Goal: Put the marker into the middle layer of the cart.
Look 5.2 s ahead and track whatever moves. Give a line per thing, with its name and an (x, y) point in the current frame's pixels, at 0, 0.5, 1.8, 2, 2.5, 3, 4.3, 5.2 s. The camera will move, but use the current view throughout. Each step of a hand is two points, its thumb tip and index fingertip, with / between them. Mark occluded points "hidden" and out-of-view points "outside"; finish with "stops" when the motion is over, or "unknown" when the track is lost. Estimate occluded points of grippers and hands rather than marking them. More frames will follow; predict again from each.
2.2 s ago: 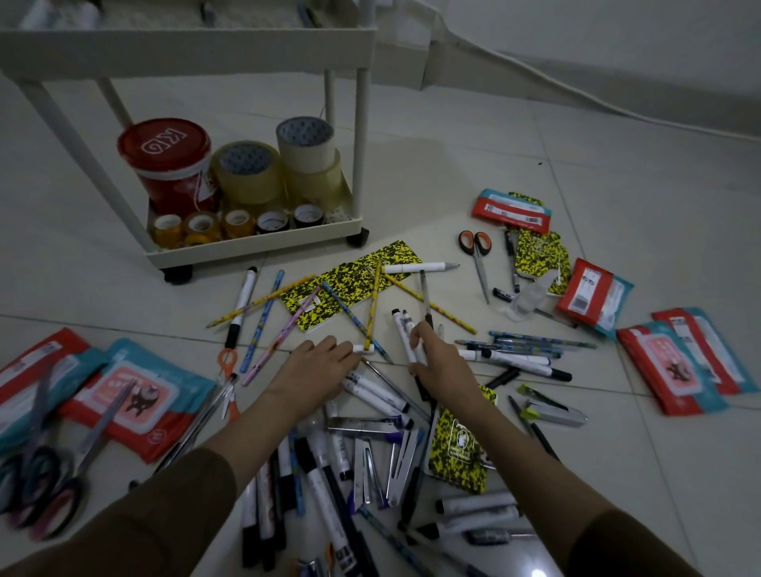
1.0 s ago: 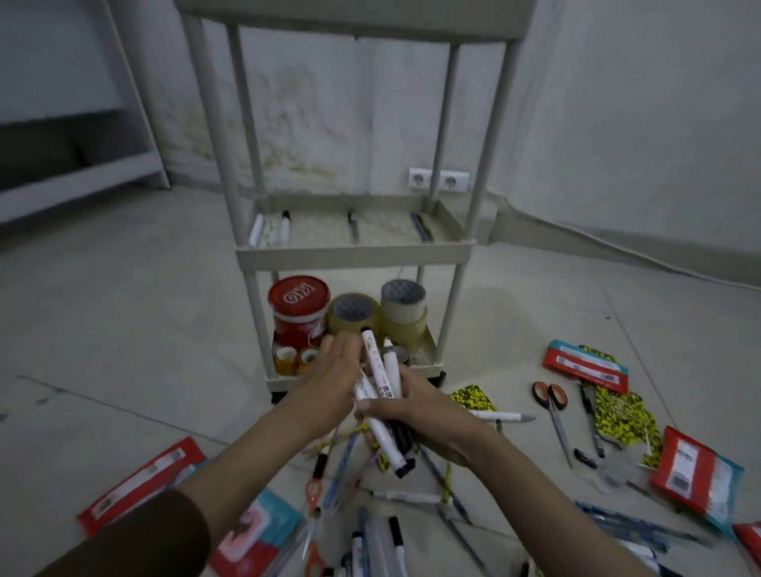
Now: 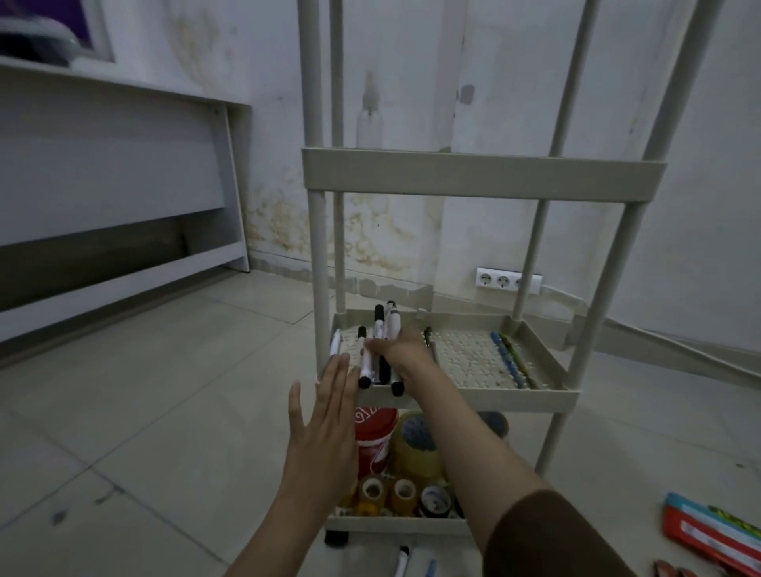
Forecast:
bunch of white markers: (383, 345) (365, 356) (356, 351) (349, 347) stops
bunch of white markers: (402, 563) (402, 563) (402, 563) (402, 563) (402, 563) outside outside (416, 440)
left hand: (345, 460)/(345, 378) (361, 459)/(357, 377) (365, 422)/(354, 359) (362, 427)/(357, 359) outside outside outside (394, 438)/(392, 442)
right hand: (365, 340)/(382, 337) (391, 340)/(381, 347) (376, 362)/(373, 345) (367, 347)/(373, 330) outside outside outside (398, 441)/(389, 427)

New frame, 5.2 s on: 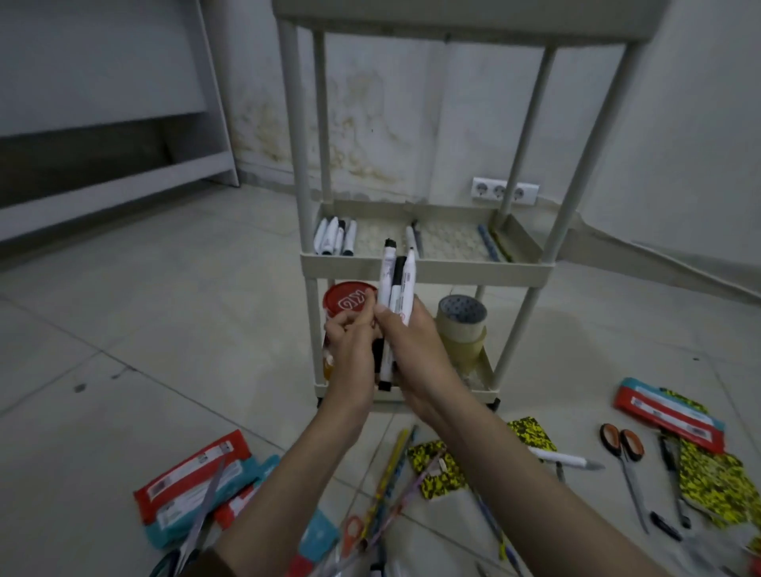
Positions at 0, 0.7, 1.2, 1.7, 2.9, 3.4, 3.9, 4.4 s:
bunch of white markers: (395, 303) (352, 231) (344, 234) (344, 232) (346, 234) (346, 234) hidden hidden
left hand: (373, 295)/(373, 304) (330, 317)/(327, 247) (333, 306)/(330, 239) (330, 292)/(338, 238) (338, 286)/(341, 236) (395, 437)/(408, 439) outside outside
right hand: (377, 298)/(369, 289) (352, 227)/(356, 210) (362, 225)/(350, 231) (362, 228)/(350, 241) (405, 202)/(383, 187) (481, 445)/(462, 445) outside outside/(586, 570)

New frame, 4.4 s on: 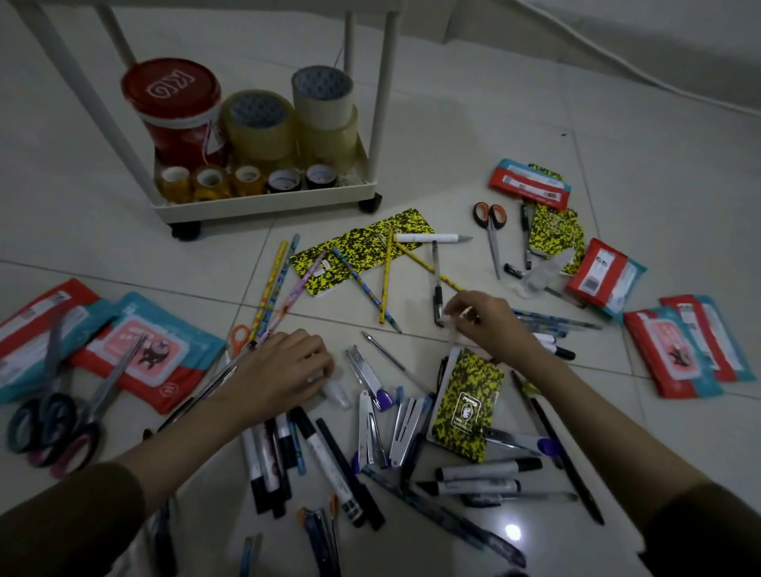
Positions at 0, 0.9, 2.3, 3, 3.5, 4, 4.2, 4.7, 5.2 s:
bunch of white markers: (547, 345) (547, 345) (478, 259) outside outside outside outside outside outside
left hand: (324, 381)/(321, 379) (378, 330)/(370, 312) (384, 273)/(393, 270) outside (111, 10)/outside (120, 17)/outside (122, 19)/outside outside (139, 13)/outside
right hand: (456, 313)/(446, 312) (456, 260)/(453, 250) (450, 250)/(442, 251) outside outside outside outside outside outside

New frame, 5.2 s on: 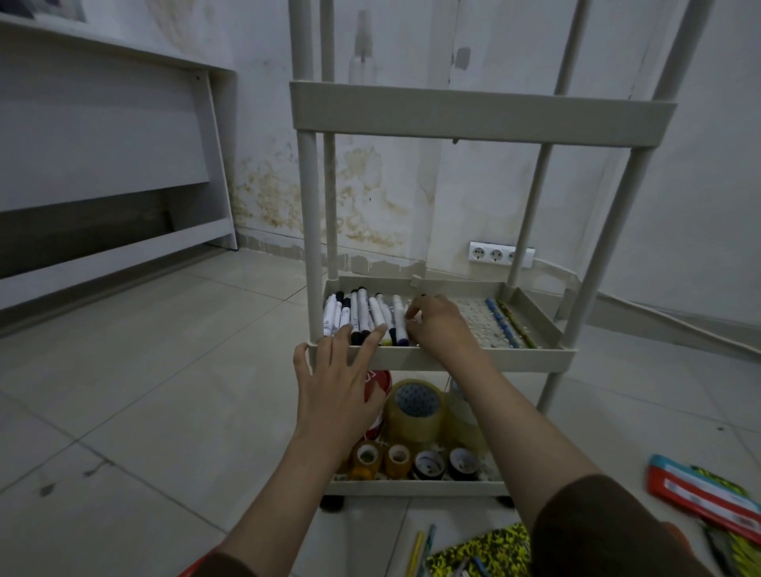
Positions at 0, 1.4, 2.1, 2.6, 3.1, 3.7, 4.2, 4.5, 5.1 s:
bunch of white markers: hidden hidden outside outside outside (324, 523) (399, 325) (372, 291) (372, 315)
left hand: (381, 375)/(375, 315) (352, 459)/(367, 446) outside outside outside (332, 526)/(367, 502) (360, 339)/(364, 303) (349, 391)/(346, 330) (352, 396)/(343, 326)
right hand: (413, 318)/(411, 315) (386, 394)/(379, 390) outside outside outside (338, 549)/(328, 495) (377, 311)/(372, 300) (366, 290)/(369, 254) (391, 288)/(376, 290)

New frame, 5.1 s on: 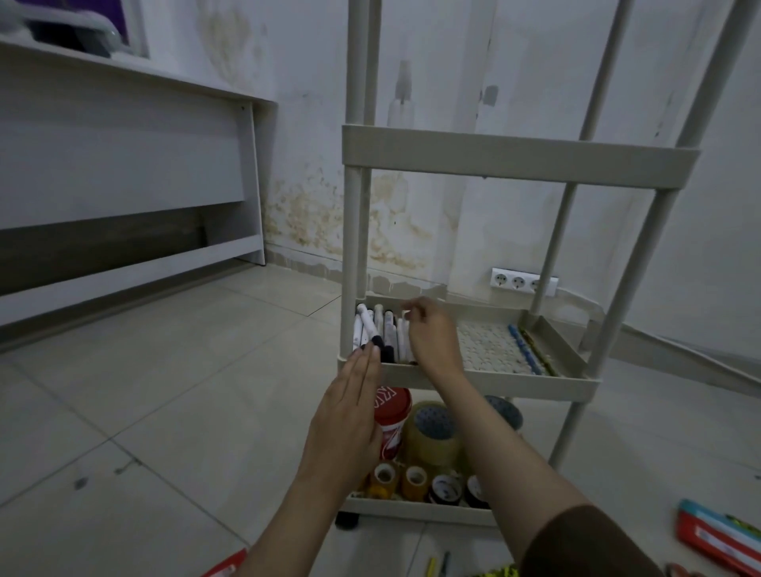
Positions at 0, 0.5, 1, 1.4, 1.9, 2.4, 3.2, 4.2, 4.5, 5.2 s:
left hand: (377, 412)/(373, 344) (386, 389)/(378, 329) (390, 392)/(383, 334) (389, 415)/(381, 347) outside outside outside outside outside outside
right hand: (417, 310)/(403, 311) (414, 339)/(401, 327) (430, 344)/(427, 334) (433, 336)/(415, 323) outside outside outside outside outside outside

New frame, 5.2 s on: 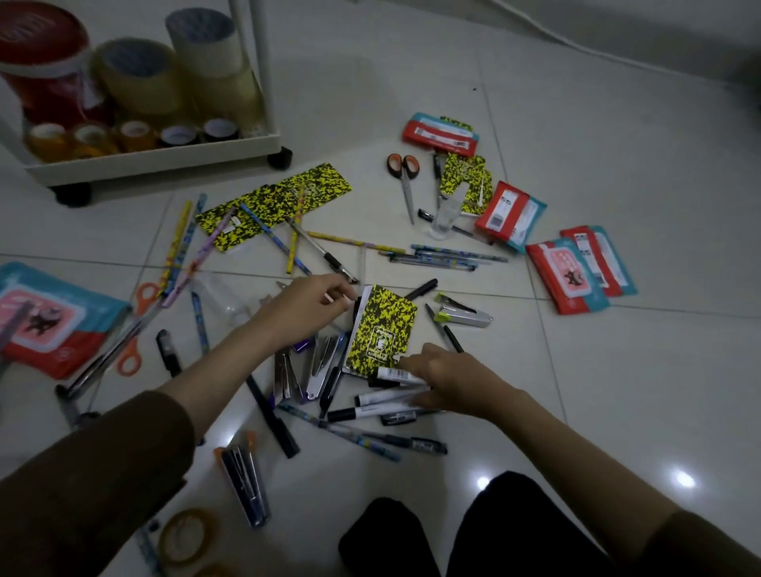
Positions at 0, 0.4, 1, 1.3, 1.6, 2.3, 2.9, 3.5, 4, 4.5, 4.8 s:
bunch of white markers: (398, 381) (386, 339) outside outside outside outside outside outside outside outside hidden
left hand: (347, 299)/(357, 301) (331, 296)/(344, 300) outside outside outside outside outside outside outside (273, 223)/(279, 230) (364, 313)/(367, 312)
right hand: (411, 398)/(399, 366) (399, 362)/(402, 350) outside outside outside outside outside outside outside (359, 200)/(334, 202) (444, 312)/(426, 314)

